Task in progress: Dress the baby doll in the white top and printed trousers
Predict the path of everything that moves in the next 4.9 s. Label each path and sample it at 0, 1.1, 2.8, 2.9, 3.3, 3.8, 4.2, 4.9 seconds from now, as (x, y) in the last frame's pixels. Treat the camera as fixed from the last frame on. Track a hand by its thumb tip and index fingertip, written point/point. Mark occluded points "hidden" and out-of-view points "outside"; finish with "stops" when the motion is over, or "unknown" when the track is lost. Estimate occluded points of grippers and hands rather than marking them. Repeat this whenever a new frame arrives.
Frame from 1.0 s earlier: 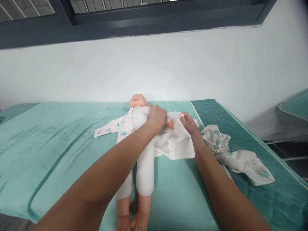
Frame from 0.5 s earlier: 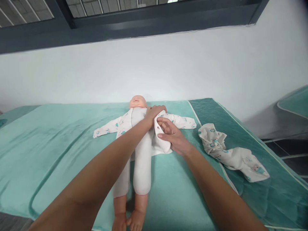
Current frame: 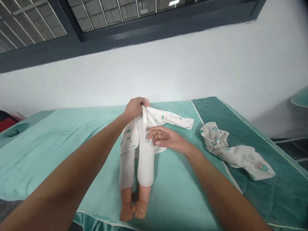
white printed baby top: (147, 127) (141, 133) (145, 133) (150, 133) (143, 133) (141, 133) (142, 133) (138, 134)
left hand: (142, 109)/(146, 109) (126, 122)/(130, 120) (102, 135)/(106, 128) unknown
right hand: (156, 144)/(149, 131) (151, 144)/(145, 136) (189, 124)/(190, 119) (190, 124)/(190, 119) (165, 125)/(164, 121) (141, 114)/(142, 115) (140, 115)/(144, 115) (133, 124)/(133, 120)

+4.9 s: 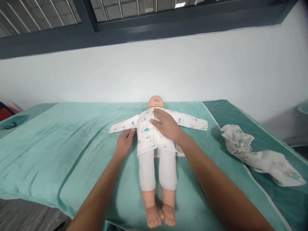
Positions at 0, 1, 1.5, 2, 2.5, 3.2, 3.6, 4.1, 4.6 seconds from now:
baby doll: (156, 139) (161, 121) (162, 123) stops
white printed baby top: (156, 132) (162, 114) (162, 115) stops
printed baby trousers: (258, 157) (258, 157) (258, 157) (258, 157) (258, 157) (258, 157) (258, 157) (258, 157) (247, 153)
left hand: (135, 130)/(138, 134) (149, 109)/(157, 111) (148, 117)/(152, 119) (147, 123)/(148, 126) (147, 138)/(146, 126) (147, 129)/(151, 128) (139, 131)/(142, 128) (140, 136)/(141, 127) (146, 162)/(149, 157)
right hand: (152, 121)/(150, 116) (175, 112)/(174, 114) (192, 113)/(193, 113) (185, 123)/(190, 119) (180, 134)/(183, 128) (184, 132)/(177, 127) (186, 133)/(185, 125) (197, 145)/(195, 133) (256, 168)/(260, 161)

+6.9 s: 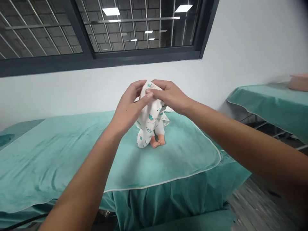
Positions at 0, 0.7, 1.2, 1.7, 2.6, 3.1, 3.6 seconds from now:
printed baby trousers: (149, 114) (139, 122) (145, 126) (155, 131) (147, 127) (148, 132) (150, 119)
left hand: (152, 97)/(147, 83) (145, 103)/(148, 80) (154, 106)/(153, 95) (156, 101)/(154, 103) (150, 111)/(152, 110) (152, 117)/(150, 117) (150, 104)/(148, 105)
right hand: (144, 91)/(149, 96) (143, 103)/(134, 94) (154, 100)/(155, 102) (162, 84)/(164, 90) (159, 106)/(159, 109) (151, 113)/(155, 112) (155, 103)/(156, 107)

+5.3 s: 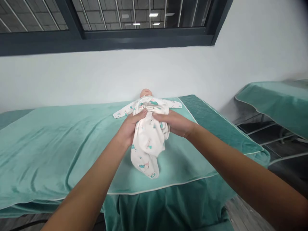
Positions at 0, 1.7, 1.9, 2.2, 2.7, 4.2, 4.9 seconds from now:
printed baby trousers: (149, 137) (153, 141) (150, 135) (151, 127) (147, 126) stops
left hand: (151, 111)/(156, 109) (161, 128)/(162, 126) (157, 120)/(157, 118) (154, 113)/(153, 112) (144, 111)/(146, 114) (142, 111)/(141, 109) (142, 110)/(143, 112)
right hand: (154, 115)/(148, 115) (166, 126)/(163, 125) (165, 122)/(163, 120) (163, 115)/(162, 116) (159, 116)/(161, 116) (147, 126)/(146, 125) (144, 119)/(141, 119)

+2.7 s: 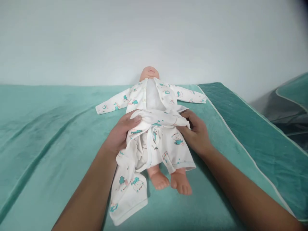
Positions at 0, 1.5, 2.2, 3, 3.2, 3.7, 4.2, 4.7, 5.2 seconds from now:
printed baby trousers: (150, 148) (146, 154) (146, 149) (149, 149) (151, 151) (171, 179) (179, 186) (169, 187) (161, 174)
left hand: (146, 117)/(148, 121) (142, 116)/(140, 108) (141, 112)/(142, 112) (142, 121)/(150, 121) (142, 121)/(150, 119) (167, 182)/(161, 162) (178, 218)/(172, 195) (152, 203)/(150, 201) (130, 161)/(132, 157)
right hand: (175, 125)/(178, 124) (151, 161)/(148, 151) (145, 140)/(139, 132) (153, 153)/(146, 146) (148, 145)/(143, 142) (159, 157)/(154, 148) (167, 160)/(162, 164) (162, 165)/(164, 162) (153, 167)/(157, 155)

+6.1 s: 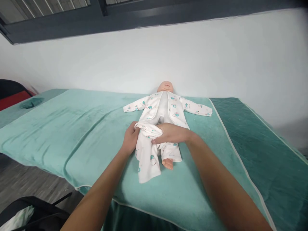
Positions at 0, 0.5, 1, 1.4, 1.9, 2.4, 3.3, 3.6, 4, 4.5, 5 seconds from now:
white printed baby top: (164, 108) (164, 108) (164, 108) (164, 108) (164, 108) (164, 108) (164, 108) (164, 108) (164, 108) (162, 108) (155, 108)
printed baby trousers: (154, 148) (153, 142) (155, 142) (155, 142) (155, 140) (155, 142) (156, 139) (156, 137) (156, 139) (153, 140) (155, 139)
left hand: (141, 127)/(142, 128) (143, 119)/(144, 117) (140, 125)/(137, 127) (146, 144)/(149, 142) (139, 145)/(146, 145) (140, 135)/(141, 136) (141, 118)/(140, 122) (144, 113)/(143, 115) (149, 118)/(150, 113) (150, 107)/(150, 109) (125, 104)/(128, 109)
right hand: (153, 143)/(150, 139) (155, 132)/(155, 131) (156, 127)/(158, 127) (157, 127)/(159, 127) (156, 127)/(156, 128) (156, 128)/(158, 128) (154, 123)/(157, 126) (152, 121)/(156, 126) (151, 123)/(157, 127) (149, 122)/(156, 126) (167, 113)/(170, 108)

